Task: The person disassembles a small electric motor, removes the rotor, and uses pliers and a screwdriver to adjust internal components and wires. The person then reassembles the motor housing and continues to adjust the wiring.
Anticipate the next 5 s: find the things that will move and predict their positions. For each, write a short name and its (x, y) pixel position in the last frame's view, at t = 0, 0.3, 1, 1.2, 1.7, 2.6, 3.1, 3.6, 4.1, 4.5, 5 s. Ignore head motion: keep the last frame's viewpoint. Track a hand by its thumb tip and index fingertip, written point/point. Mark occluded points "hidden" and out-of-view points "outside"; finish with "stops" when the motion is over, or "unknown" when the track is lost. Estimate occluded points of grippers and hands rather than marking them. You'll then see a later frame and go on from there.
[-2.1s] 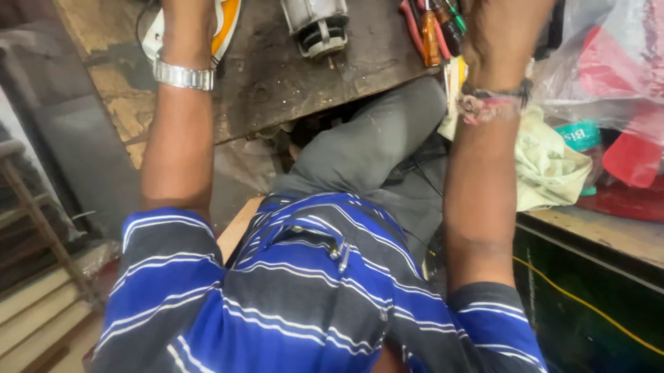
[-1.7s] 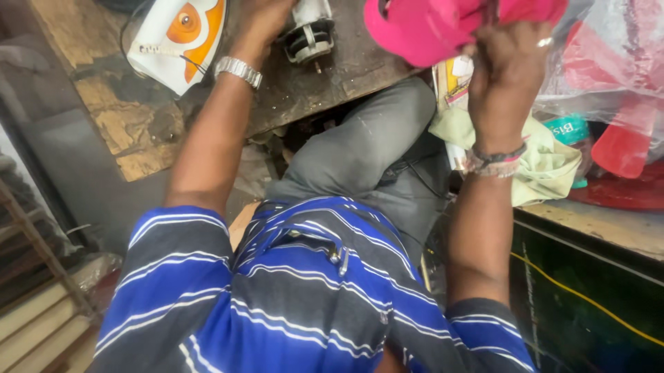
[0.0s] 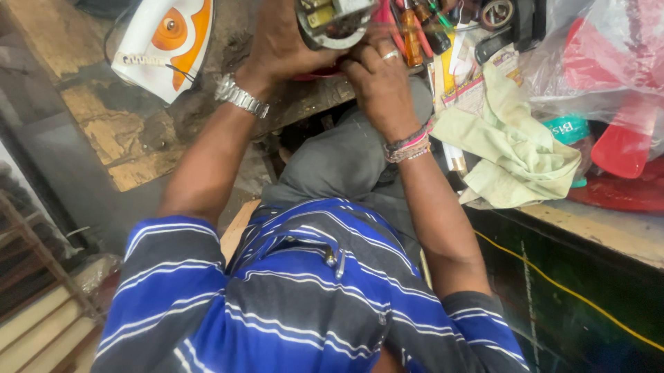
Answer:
round pink plastic motor housing: (337, 57) (357, 49) stops
large screwdriver with thick dark handle: (433, 29) (433, 29) (433, 26) (432, 26) (432, 24) (445, 11) outside (430, 1) (415, 3) (416, 3) (393, 1)
left hand: (339, 48)/outside (335, 55)/outside (343, 55)/outside (345, 56)/outside (347, 58)/outside (345, 63)/outside (349, 63)/outside (349, 65)/outside (349, 66)/(294, 1) (349, 66)/(293, 0) (345, 65)/outside
right hand: (346, 76)/(340, 63) (404, 70)/(413, 56) (426, 40)/(439, 20) (401, 50)/(420, 26) (430, 41)/(443, 20) outside outside (395, 18)/outside (377, 14)/outside (378, 14)/outside outside

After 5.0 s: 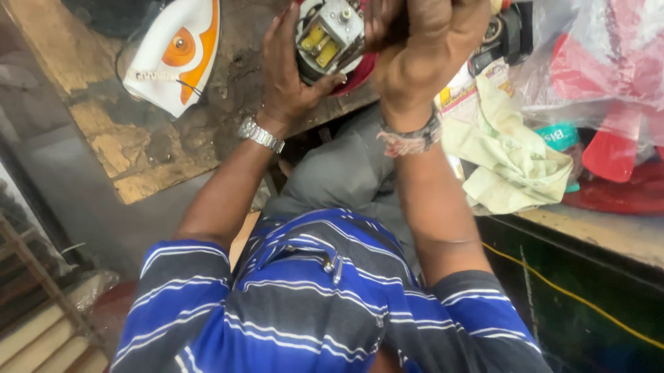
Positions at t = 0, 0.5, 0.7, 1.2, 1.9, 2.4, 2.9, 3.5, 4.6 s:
large screwdriver with thick dark handle: (389, 23) (406, 12) (385, 23) (405, 16) (386, 27) (382, 23) (405, 50) (430, 79) (443, 16)
left hand: (343, 79)/(292, 9) (344, 84)/(296, 12) (342, 82)/(295, 11) (338, 82)/(290, 12) (336, 81)/(292, 8) (341, 81)/(294, 5) (338, 82)/(297, 2) (337, 87)/(294, 10) (354, 91)/(299, 42)
right hand: outside outside/(396, 3) outside/(388, 14) outside/(394, 10) outside/(386, 15) outside/(380, 0) (391, 16)/(376, 39) (409, 84)/(451, 49) (413, 7)/outside

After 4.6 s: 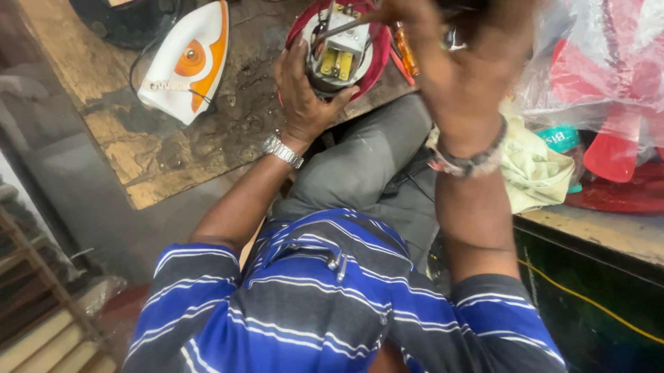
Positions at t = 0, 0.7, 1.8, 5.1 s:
small electric motor with wires: (338, 50) (341, 38) (341, 38) (352, 37)
round pink plastic motor housing: (358, 62) (358, 62) (349, 59) (345, 74)
large screwdriver with thick dark handle: (441, 15) (456, 108) (414, 38) hidden
left hand: (357, 91)/(301, 46) (318, 101)/(288, 37) (356, 108)/(358, 92) (351, 45)/(349, 27)
right hand: (411, 6)/outside (444, 110)/(481, 100) (399, 54)/(432, 14) unknown

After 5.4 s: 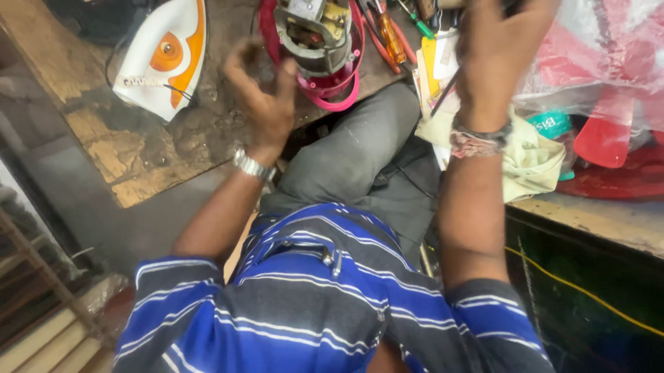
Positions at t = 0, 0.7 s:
round pink plastic motor housing: (322, 68) (334, 77)
left hand: (297, 61)/(242, 27) (340, 52)/outside

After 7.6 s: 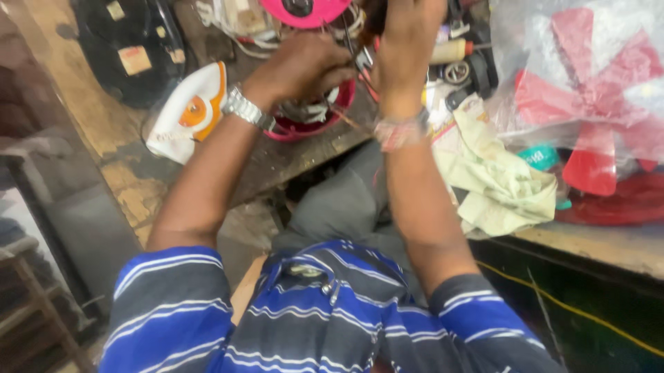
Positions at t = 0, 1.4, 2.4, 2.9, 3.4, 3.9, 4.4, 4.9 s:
large screwdriver with thick dark handle: (368, 26) (361, 17) (371, 28) (374, 12) (384, 18) (381, 20) (370, 28) (367, 39)
left hand: (347, 76)/(334, 70) (348, 81)/(338, 73) (354, 87)/(344, 81) (352, 84)/(344, 73) (350, 86)/(339, 79) stops

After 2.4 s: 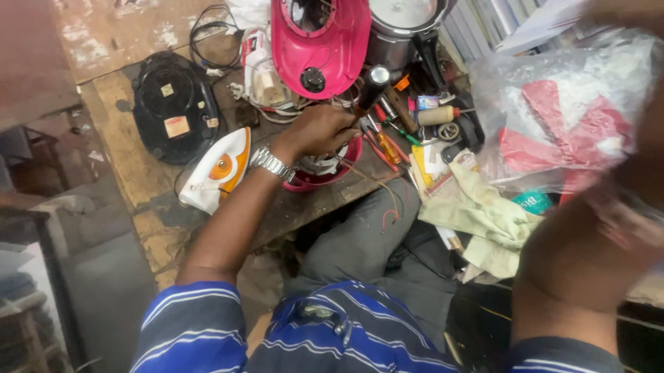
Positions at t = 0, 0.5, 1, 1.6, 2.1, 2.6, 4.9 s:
right hand: (430, 113)/(456, 38) (365, 95)/(368, 59) (362, 96)/(384, 63) (355, 94)/(383, 70) (356, 99)/(364, 85) (357, 81)/(370, 64) (360, 84)/(363, 73)

